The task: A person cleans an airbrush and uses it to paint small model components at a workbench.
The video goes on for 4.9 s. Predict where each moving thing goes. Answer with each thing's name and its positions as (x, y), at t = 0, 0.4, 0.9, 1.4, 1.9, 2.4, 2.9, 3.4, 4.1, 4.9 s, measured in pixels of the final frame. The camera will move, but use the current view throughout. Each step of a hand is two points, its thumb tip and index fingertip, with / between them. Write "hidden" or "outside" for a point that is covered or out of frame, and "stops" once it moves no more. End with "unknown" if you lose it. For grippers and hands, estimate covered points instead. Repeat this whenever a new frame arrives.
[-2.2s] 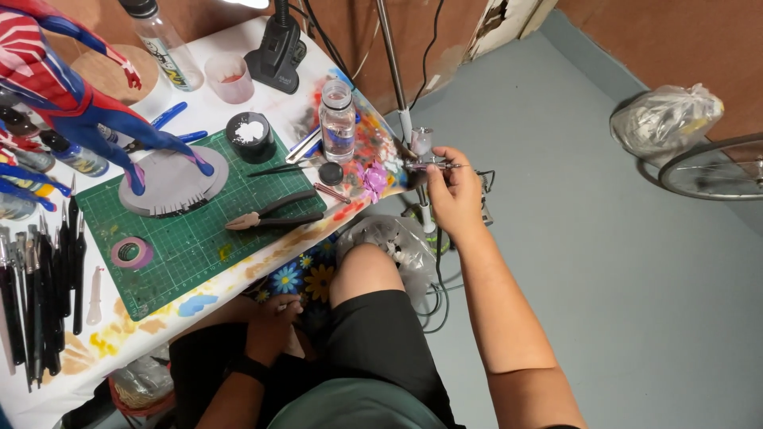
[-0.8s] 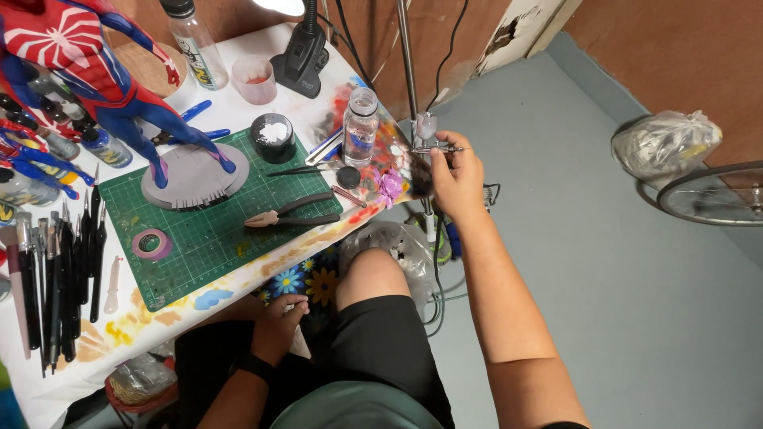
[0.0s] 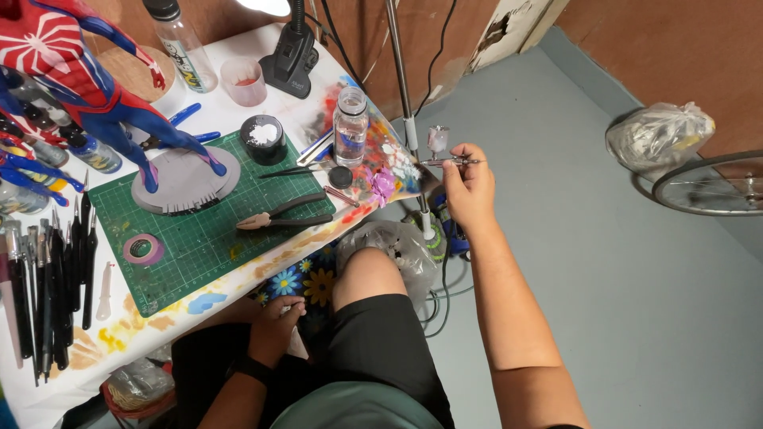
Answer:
silver airbrush with clear paint cup: (446, 162) (448, 164) (459, 177) (428, 248) (412, 263) (413, 266) stops
white tissue: (297, 343) (296, 343) (293, 346) (236, 385) stops
left hand: (299, 306)/(303, 302) (299, 306)/(303, 302) (296, 309)/(299, 304) (222, 349)/(230, 340) (229, 344)/(235, 336) stops
right hand: (449, 164)/(453, 154) (451, 166)/(455, 156) (460, 181)/(464, 166) (431, 253)/(432, 244) (407, 265)/(409, 259) (409, 268)/(412, 261) (410, 272)/(412, 265) stops

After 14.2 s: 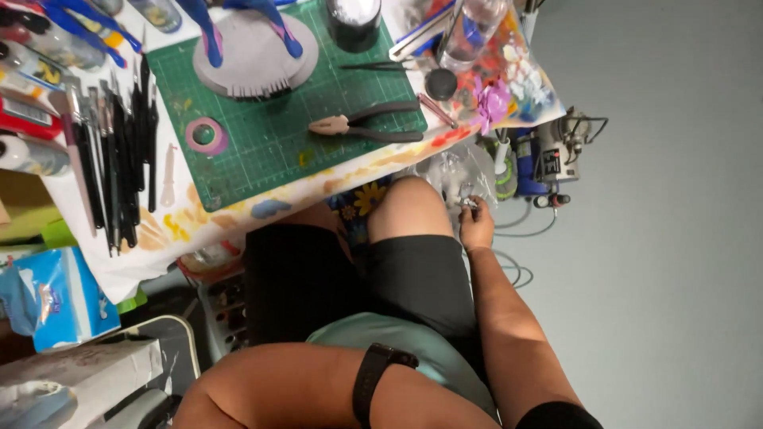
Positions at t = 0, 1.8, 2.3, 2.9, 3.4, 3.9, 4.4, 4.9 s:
white tissue: hidden hidden hidden (324, 330) (310, 287) (295, 276) stops
left hand: outside outside outside (352, 335)/(362, 313) (328, 289)/(335, 269) (311, 264)/(315, 253) stops

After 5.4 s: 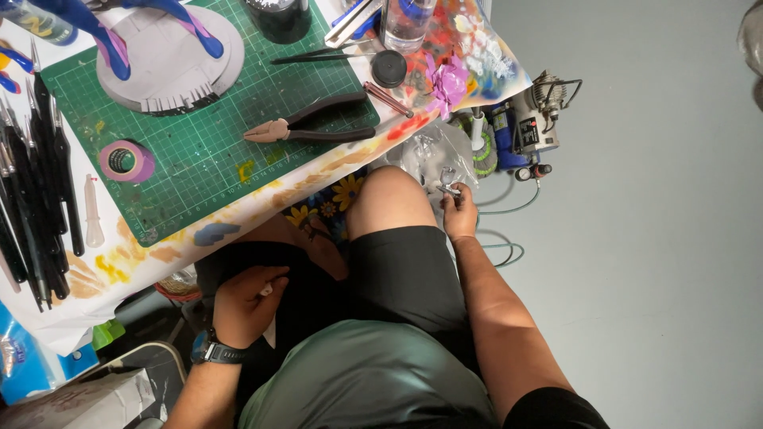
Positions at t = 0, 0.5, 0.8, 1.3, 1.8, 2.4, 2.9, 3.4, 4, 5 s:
silver airbrush with clear paint cup: (452, 191) (477, 199) (513, 223) (552, 215) (645, 31) (638, 99) (635, 144) (628, 147) (610, 161) (632, 191)
translucent plastic cup with red residue: hidden hidden outside outside outside outside outside outside (467, 114) (494, 139)
white tissue: (267, 291) (266, 313) (269, 318) (268, 292) (258, 301) hidden hidden hidden hidden hidden
left hand: (282, 273)/(287, 263) (281, 281)/(286, 270) (281, 283)/(286, 270) (284, 285)/(289, 271) (276, 295)/(283, 294) outside outside outside (462, 157)/(462, 170) (510, 192)/(511, 193)
right hand: (448, 194)/(451, 188) (477, 205)/(482, 195) (512, 228)/(515, 222) (549, 227)/(564, 224) (642, 49)/(672, 39) (633, 111)/(657, 103) (626, 151)/(648, 142) (618, 151)/(642, 141) (603, 161)/(623, 151) (640, 202)/(623, 202)

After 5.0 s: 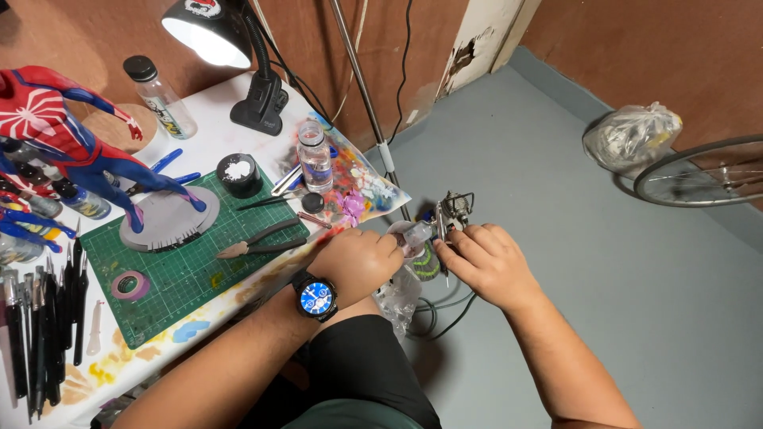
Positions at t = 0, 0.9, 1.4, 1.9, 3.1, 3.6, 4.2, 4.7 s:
silver airbrush with clear paint cup: (441, 238) (465, 239) (441, 266) (393, 286) (395, 291) (418, 284) (403, 272) (403, 272)
translucent plastic cup with red residue: (403, 237) (352, 158) (345, 161) (352, 170) stops
white tissue: hidden hidden hidden (218, 426) (295, 323) (363, 273) (387, 277) (388, 276)
left hand: (387, 256)/(389, 257) (352, 178)/(355, 182) (358, 185)/(366, 179) (207, 384)/(216, 380) (273, 324)/(279, 323) (356, 270)/(364, 260) (379, 266)/(385, 264) (379, 268)/(384, 258)
right hand: (446, 243)/(441, 246) (463, 245)/(471, 239) (439, 270)/(441, 259) (390, 290)/(392, 282) (395, 293)/(397, 289) (417, 288)/(419, 279) (402, 276)/(403, 266) (403, 275)/(403, 264)

